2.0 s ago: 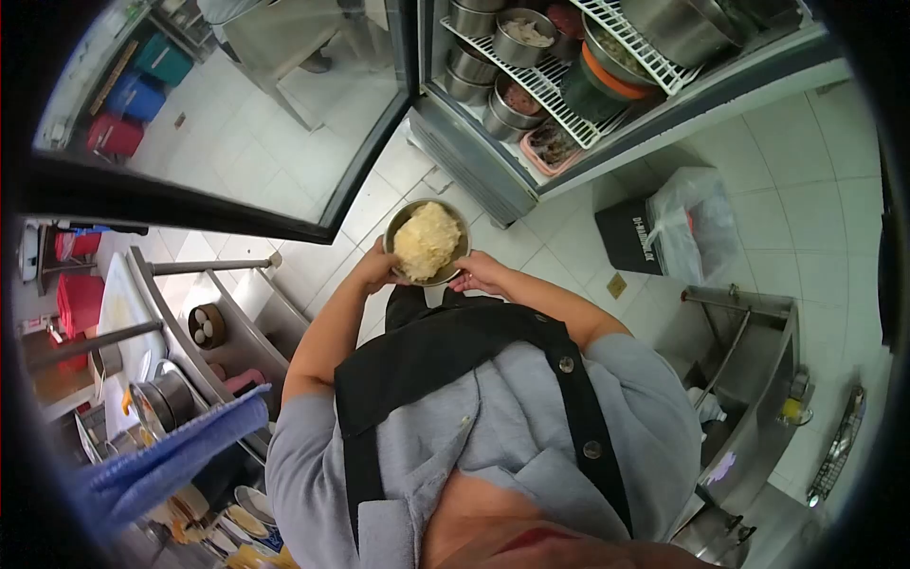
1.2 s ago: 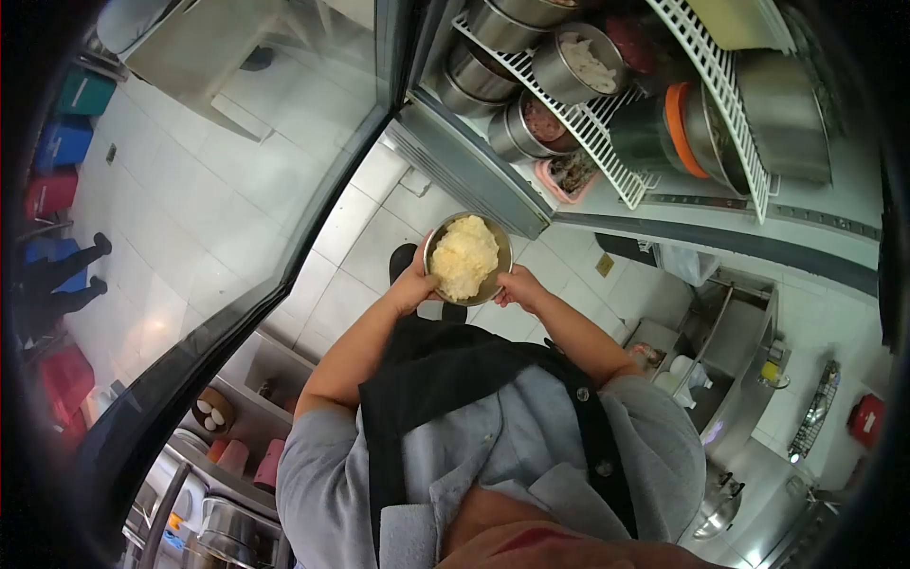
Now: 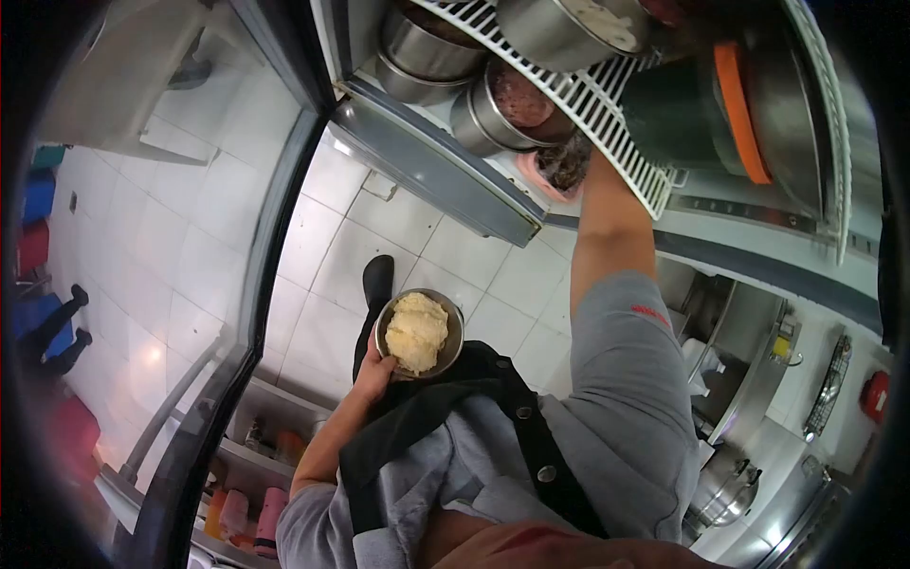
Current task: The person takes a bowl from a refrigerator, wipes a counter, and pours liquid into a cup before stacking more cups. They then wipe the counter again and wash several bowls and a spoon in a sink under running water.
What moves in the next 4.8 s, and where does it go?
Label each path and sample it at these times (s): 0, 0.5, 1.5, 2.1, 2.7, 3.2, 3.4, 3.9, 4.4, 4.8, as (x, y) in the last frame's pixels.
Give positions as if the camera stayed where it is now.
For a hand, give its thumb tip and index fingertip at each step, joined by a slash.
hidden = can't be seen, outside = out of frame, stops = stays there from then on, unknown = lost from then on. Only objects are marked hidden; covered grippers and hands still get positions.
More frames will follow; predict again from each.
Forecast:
steel bowl of pale yellow food: (418, 333) (446, 303) (590, 180) hidden hidden hidden hidden hidden hidden hidden
glass refrigerator door: (164, 249) (164, 249) (164, 249) (164, 249) (164, 249) (164, 249) (109, 340) (58, 185) hidden hidden
left hand: (393, 361)/(381, 320) (418, 343)/(398, 289) (420, 330)/(422, 308) (360, 342)/(360, 325) (347, 355)/(345, 341) (309, 396)/(306, 392) (278, 416)/(270, 411) (319, 424)/(273, 424) (329, 499)/(333, 486) (117, 496)/(104, 478)
right hand: (609, 114)/(616, 107) (490, 276)/(499, 250) (584, 211)/(583, 193) (609, 122)/(604, 113) (598, 137)/(593, 134) (587, 119)/(580, 115) (579, 173)/(582, 163) (440, 444)/(427, 437) (426, 419)/(413, 390) (291, 445)/(273, 422)

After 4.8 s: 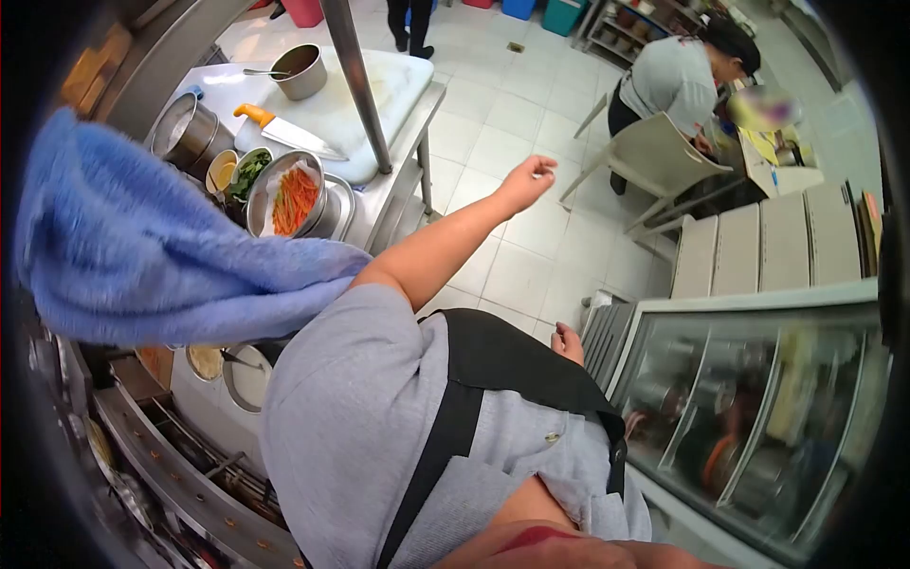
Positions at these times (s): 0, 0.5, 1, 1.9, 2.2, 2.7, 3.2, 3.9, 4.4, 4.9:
small blue wiping cloth: hidden (186, 101) (186, 101) (186, 101) (186, 101) (186, 101) (185, 108) (165, 138) (158, 183) (220, 154)
left hand: (552, 179)/(553, 166) (399, 52)/(394, 51) (301, 67)/(296, 76) (306, 107)/(289, 124) (299, 41)/(287, 44) (298, 23)/(299, 29) (288, 65)/(277, 76) stops
right hand: (556, 336)/(560, 324) (588, 243)/(585, 243) (540, 98)/(547, 107) (462, 24)/(471, 24) (432, 10)/(432, 12) (323, 11)/(317, 16) (189, 69)/(177, 82) (160, 108)/(151, 114) (160, 165)/(151, 171) (233, 112)/(222, 124)

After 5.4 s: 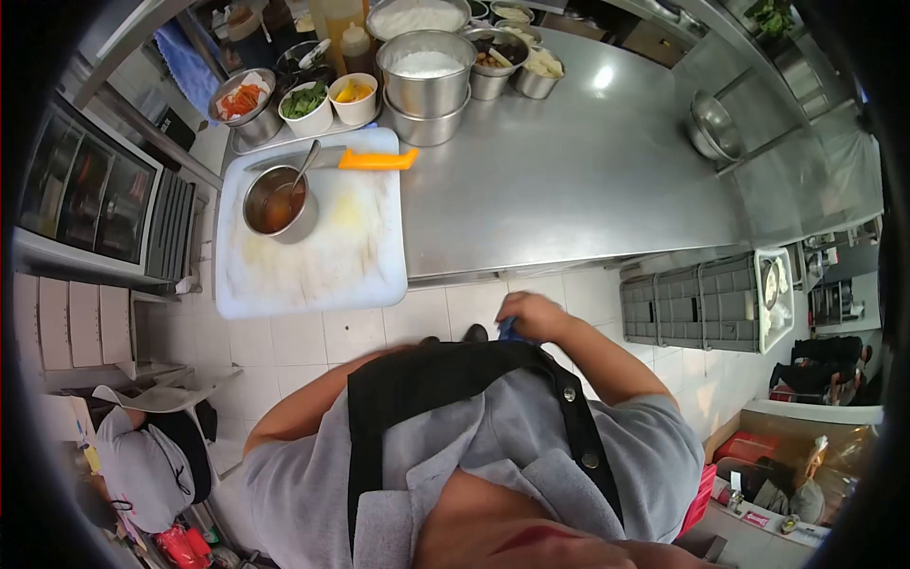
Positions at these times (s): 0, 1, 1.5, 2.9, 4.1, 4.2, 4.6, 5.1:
small blue wiping cloth: (512, 330) (547, 200) (553, 195) (512, 210) (449, 196) (451, 250) (593, 269) (501, 168)
steel pot of white powder: (425, 71) (433, 71) (413, 56) (525, 124) (410, 74) (421, 62) (427, 73) (446, 70)
left hand: (417, 338)/(437, 338) (402, 55)/(392, 70) (378, 65)/(367, 67) (474, 144)/(458, 122) (359, 97)/(342, 94) (377, 74)/(370, 75) (393, 74)/(388, 73) (429, 124)/(434, 134)
right hand: (519, 323)/(500, 320) (544, 219)/(536, 189) (552, 198)/(549, 176) (514, 141)/(478, 120) (446, 212)/(436, 201) (453, 270)/(436, 267) (599, 265)/(586, 263) (485, 175)/(482, 160)

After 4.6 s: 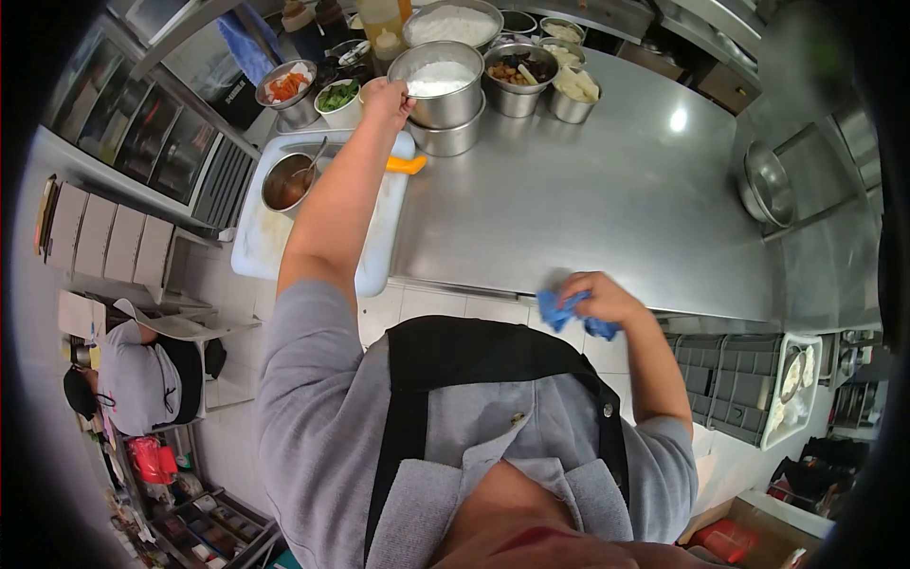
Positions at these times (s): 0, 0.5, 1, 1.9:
small blue wiping cloth: (574, 312) (503, 188) (436, 306) (766, 347)
left hand: (408, 82)/(403, 81) (413, 135)/(420, 145) (417, 169)/(415, 168) unknown
right hand: (579, 309)/(564, 304) (489, 192)/(489, 177) (426, 302)/(405, 299) (857, 227)/(860, 214)

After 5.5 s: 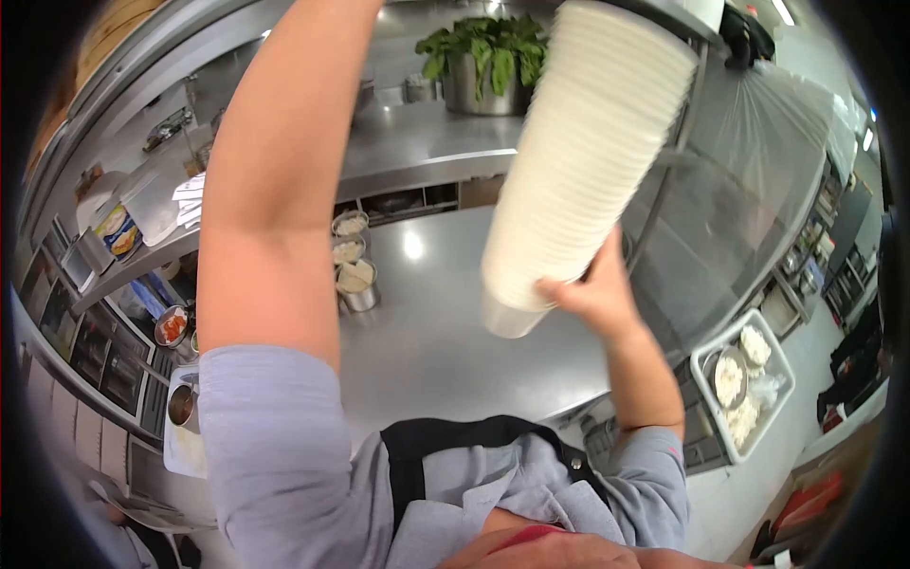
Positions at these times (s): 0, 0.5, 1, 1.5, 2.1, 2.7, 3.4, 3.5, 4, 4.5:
tall stack of white paper cups: (583, 171) (448, 319) (477, 321) (476, 317) (472, 323) (476, 322) (479, 323) (479, 323) (494, 319) (489, 315)
single white paper cup: hidden (424, 292) (417, 301) (409, 293) (423, 282) (429, 284) (433, 277) (431, 279) (444, 281) (385, 251)
left hand: outside (431, 342)/(397, 298) (439, 335)/(394, 279) (436, 331)/(382, 266) (449, 322)/(392, 259) (461, 310)/(409, 259) (465, 308)/(412, 256) (465, 309)/(412, 257) (471, 311)/(420, 253) (441, 319)/(385, 259)
right hand: (543, 281)/(584, 194) (432, 378)/(467, 323) (425, 331)/(421, 325) (422, 318)/(417, 313) (430, 315)/(429, 306) (435, 306)/(431, 300) (444, 291)/(439, 284) (442, 288)/(435, 283) (454, 308)/(454, 301) (402, 309)/(390, 297)

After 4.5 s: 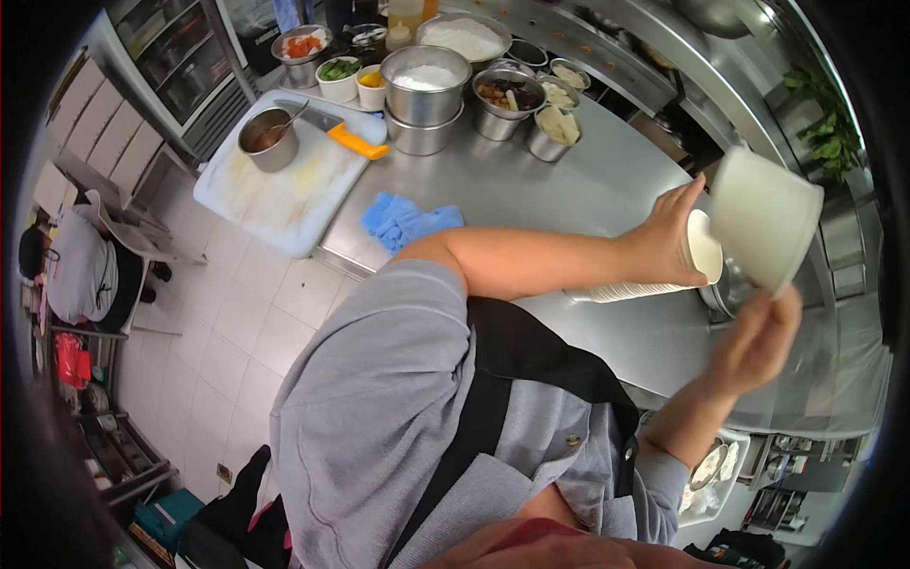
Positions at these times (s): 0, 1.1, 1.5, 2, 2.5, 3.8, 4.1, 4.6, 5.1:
single white paper cup: (764, 218) (494, 215) (505, 220) stops
small steel sauce pot: (269, 139) (278, 139) (424, 147) (503, 163) (504, 167) (517, 152) (522, 153) (525, 159) (516, 154)
metal spoon: (291, 119) (312, 130) (438, 186) (542, 179) (539, 194) (554, 188) (541, 199) (557, 206) (531, 220)
left hand: (700, 275)/(699, 183) (263, 157)/(254, 157) (391, 158)/(380, 151) (477, 166)/(468, 154) (476, 170)/(470, 157) (483, 164)/(485, 161) (483, 165)/(483, 162) (486, 170)/(485, 168) (479, 169)/(475, 167)
right hand: (756, 283)/(762, 269) (491, 241)/(492, 219) (428, 236)/(442, 175) (550, 194)/(547, 180) (532, 195)/(523, 184) (569, 207)/(563, 195) (559, 230)/(553, 217) (568, 245)/(569, 228) (556, 269)/(553, 253)

